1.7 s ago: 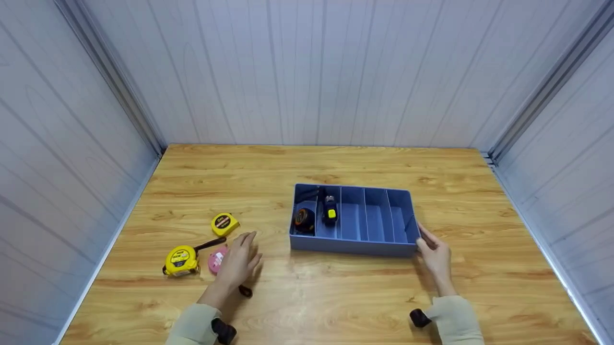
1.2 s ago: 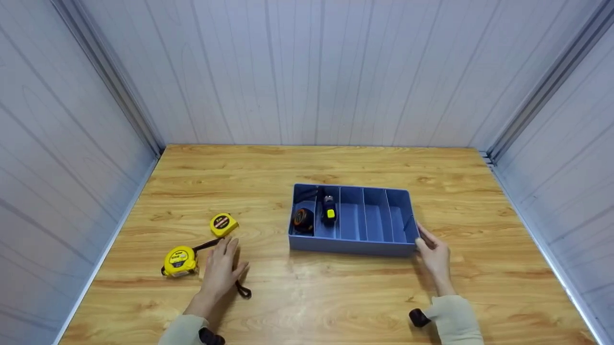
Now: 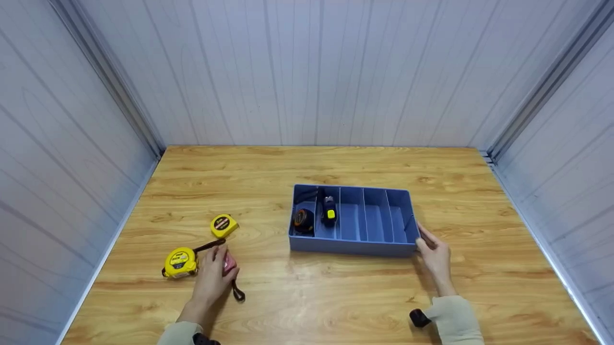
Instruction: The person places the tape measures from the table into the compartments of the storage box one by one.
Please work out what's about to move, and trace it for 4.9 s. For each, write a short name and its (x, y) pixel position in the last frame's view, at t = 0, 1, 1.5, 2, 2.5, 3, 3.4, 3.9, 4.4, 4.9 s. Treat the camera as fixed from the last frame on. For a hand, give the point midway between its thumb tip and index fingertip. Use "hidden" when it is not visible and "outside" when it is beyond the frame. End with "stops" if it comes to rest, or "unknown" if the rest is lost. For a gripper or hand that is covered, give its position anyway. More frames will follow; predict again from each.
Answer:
pink tape measure: (225, 262) (228, 262) (233, 259) (240, 255) (249, 251) (259, 246) (271, 241) (281, 236) (292, 230) (302, 224)
left hand: (229, 254) (229, 252) (235, 249) (243, 246) (252, 240) (262, 236) (273, 231) (284, 227) (294, 221) (303, 214)

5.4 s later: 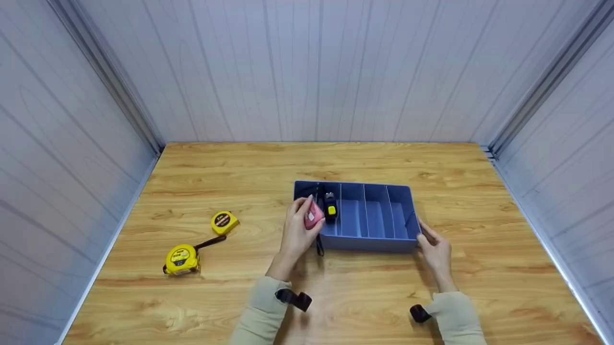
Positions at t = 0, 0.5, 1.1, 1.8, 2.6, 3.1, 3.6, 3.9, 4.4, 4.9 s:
pink tape measure: (313, 216) (324, 212) (335, 209) (348, 207) (354, 209) (356, 210) (357, 213) (358, 217) (358, 220) (356, 225)
left hand: (315, 205) (327, 202) (338, 200) (351, 200) (357, 201) (357, 204) (357, 208) (358, 212) (357, 217) (355, 218)

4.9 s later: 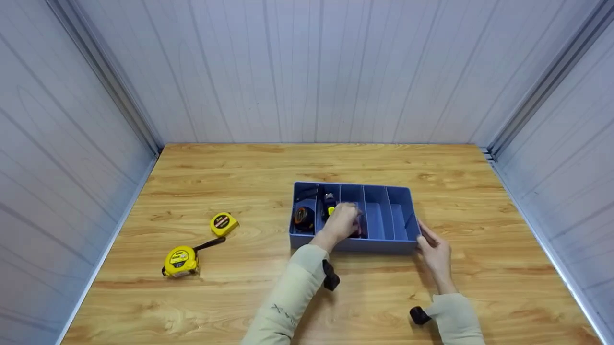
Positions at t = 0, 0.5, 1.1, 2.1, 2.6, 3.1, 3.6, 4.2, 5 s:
left hand: (355, 219) (359, 216) (358, 215) (335, 206) (321, 202) (301, 197) (287, 196) (267, 203) (242, 212)

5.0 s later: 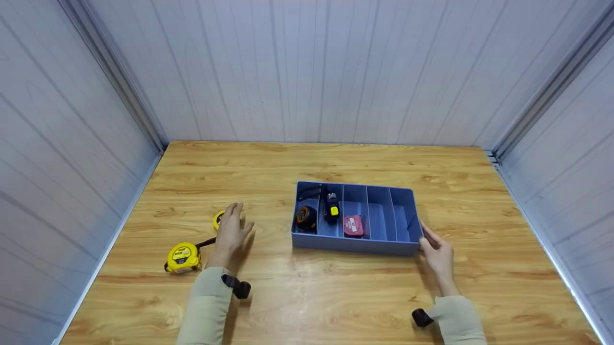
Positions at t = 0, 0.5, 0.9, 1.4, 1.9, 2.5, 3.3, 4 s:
small yellow tape measure with black label: (223, 221) (223, 221) (230, 221) (230, 220) (230, 220) (231, 218) (239, 214) (249, 213)
left hand: (244, 210) (238, 212) (234, 214) (232, 214) (230, 214) (232, 212) (240, 209) (250, 207)

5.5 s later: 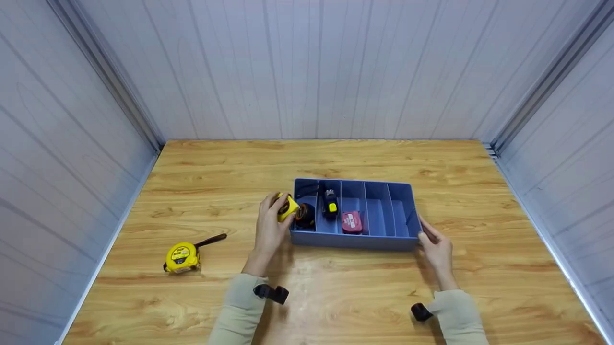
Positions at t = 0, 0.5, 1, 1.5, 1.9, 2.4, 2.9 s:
small yellow tape measure with black label: (286, 207) (302, 206) (320, 206) (334, 206) (344, 207) (358, 209) (369, 208)
left hand: (288, 201) (305, 200) (323, 200) (337, 202) (348, 201) (361, 203) (373, 205)

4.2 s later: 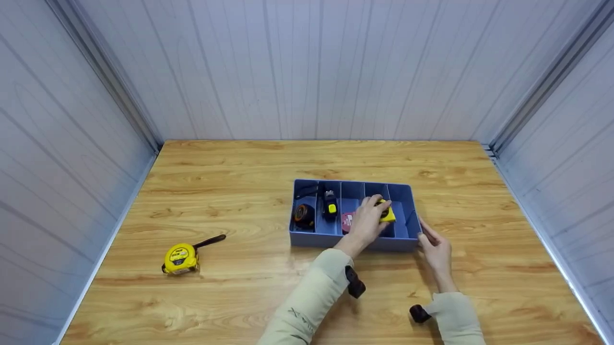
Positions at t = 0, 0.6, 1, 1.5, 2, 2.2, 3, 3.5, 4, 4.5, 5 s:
small yellow tape measure with black label: (383, 212) (381, 215) (380, 219) (380, 224) (378, 228) stops
left hand: (388, 209) (380, 211) (381, 216) (382, 221) (383, 217) (384, 215) (376, 211) (359, 207) (337, 207) (318, 208) (296, 210)

